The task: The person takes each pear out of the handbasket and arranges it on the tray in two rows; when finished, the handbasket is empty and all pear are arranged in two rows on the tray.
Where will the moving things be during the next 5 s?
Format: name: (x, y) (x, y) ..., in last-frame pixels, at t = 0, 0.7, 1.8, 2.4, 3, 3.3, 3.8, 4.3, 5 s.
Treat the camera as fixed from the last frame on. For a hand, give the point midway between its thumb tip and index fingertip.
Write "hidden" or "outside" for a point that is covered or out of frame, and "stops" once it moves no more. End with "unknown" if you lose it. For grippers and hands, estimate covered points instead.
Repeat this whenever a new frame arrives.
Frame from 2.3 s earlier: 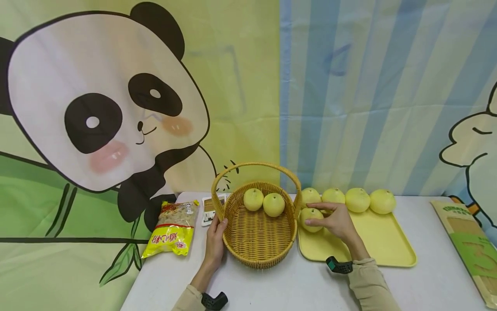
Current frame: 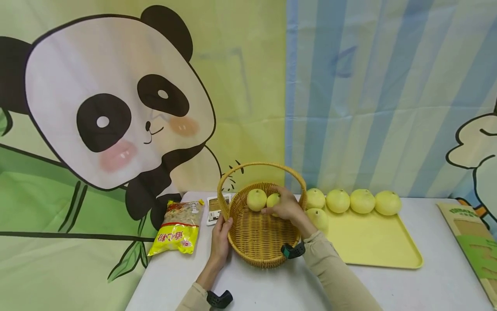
yellow pear: (275, 204) (272, 208) (267, 212) (288, 218) (338, 209) (344, 215) (342, 222) stops
right hand: (264, 199) (266, 204) (257, 208) (278, 213) (330, 202) (338, 205) (336, 217) (338, 219) (341, 215)

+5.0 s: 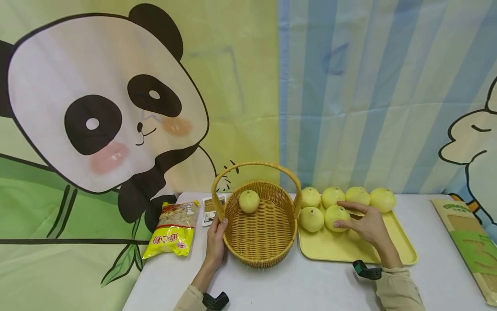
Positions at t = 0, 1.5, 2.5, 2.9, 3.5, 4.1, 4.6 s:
yellow pear: (248, 201) (249, 201) (247, 213) (246, 213) (261, 221) (316, 218) (364, 205)
right hand: (336, 214) (245, 198) (241, 214) (240, 212) (256, 217) (314, 215) (364, 201)

